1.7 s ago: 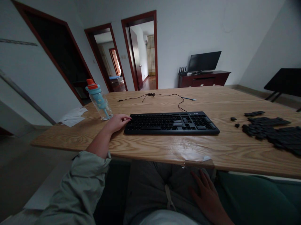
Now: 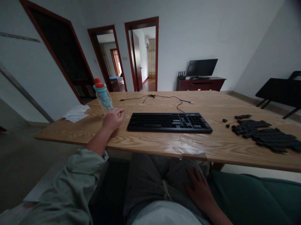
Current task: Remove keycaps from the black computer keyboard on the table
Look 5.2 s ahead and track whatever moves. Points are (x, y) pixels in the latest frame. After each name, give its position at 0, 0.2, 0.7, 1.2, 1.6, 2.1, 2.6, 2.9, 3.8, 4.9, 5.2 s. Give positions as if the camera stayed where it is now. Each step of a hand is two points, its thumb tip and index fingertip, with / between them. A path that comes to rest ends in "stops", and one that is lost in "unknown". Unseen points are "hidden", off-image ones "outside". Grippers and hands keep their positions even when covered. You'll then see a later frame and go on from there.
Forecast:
black computer keyboard: (168, 122) (168, 122) (168, 122) (168, 121) (168, 117) (170, 116) stops
slim black prying tool: hidden (116, 121) (142, 122) (171, 129) (181, 117) (156, 111) (155, 111) (154, 111) (154, 113) (145, 106) (140, 105)
left hand: (124, 114)/(125, 112) (119, 122)/(119, 120) (144, 122)/(143, 117) (140, 104)/(141, 108) (142, 107)/(143, 114) (138, 114)/(138, 115) (141, 122)/(141, 122) (141, 124)/(143, 124) (141, 123)/(143, 124) (140, 124)/(141, 121) (142, 126)/(139, 119)
right hand: (187, 181)/(188, 169) (188, 184)/(186, 172) (163, 135)/(155, 121) (167, 131)/(164, 121) (174, 117)/(174, 112) (146, 110)/(148, 115) (145, 111)/(148, 117) (144, 111)/(147, 118) (144, 114)/(148, 121) (138, 109)/(139, 112) unknown

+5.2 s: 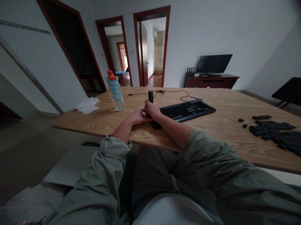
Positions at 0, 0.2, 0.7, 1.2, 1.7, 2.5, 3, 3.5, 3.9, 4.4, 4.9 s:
slim black prying tool: (151, 100) (147, 100) (167, 106) (166, 107) (166, 107) (165, 106) (165, 110) (164, 111) (161, 114) (159, 105) (159, 113)
left hand: (152, 121)/(149, 114) (151, 121)/(149, 114) (150, 119)/(150, 117) (152, 118)/(152, 118) (151, 118)/(154, 119) (150, 118)/(150, 118) (151, 118)/(154, 120) (153, 118)/(156, 120) (153, 118)/(155, 120) (152, 118)/(154, 119) (152, 117)/(154, 118)

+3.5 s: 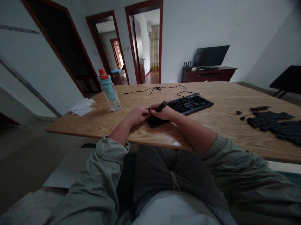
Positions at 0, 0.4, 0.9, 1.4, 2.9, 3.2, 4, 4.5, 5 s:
slim black prying tool: (159, 108) (157, 112) (155, 102) (155, 111) (161, 109) (160, 109) (161, 106) (163, 106) (163, 105)
right hand: (150, 112)/(150, 116) (150, 115)/(149, 116) (148, 107)/(151, 111) (148, 111)/(148, 113) (152, 110)/(152, 113) (150, 111)/(152, 111) (152, 109)/(152, 108) (154, 110)/(154, 111) (154, 110)/(154, 111)

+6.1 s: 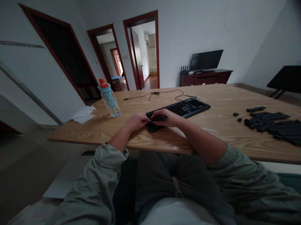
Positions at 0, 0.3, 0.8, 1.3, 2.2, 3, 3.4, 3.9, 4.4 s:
slim black prying tool: (159, 118) (159, 120) (159, 123) (158, 124) (158, 120) (160, 120) (169, 109) stops
left hand: (148, 122)/(151, 123) (148, 122)/(151, 123) (147, 122)/(147, 120) (147, 121)/(149, 120) (148, 121)/(150, 119) (148, 118)/(149, 117) (146, 120)/(149, 118) (151, 122)/(154, 118) unknown
right hand: (155, 124)/(150, 120) (154, 124)/(152, 122) (154, 126)/(151, 124) (153, 126)/(150, 124) (149, 123)/(150, 122) (150, 118)/(150, 119) (157, 108)/(157, 112) stops

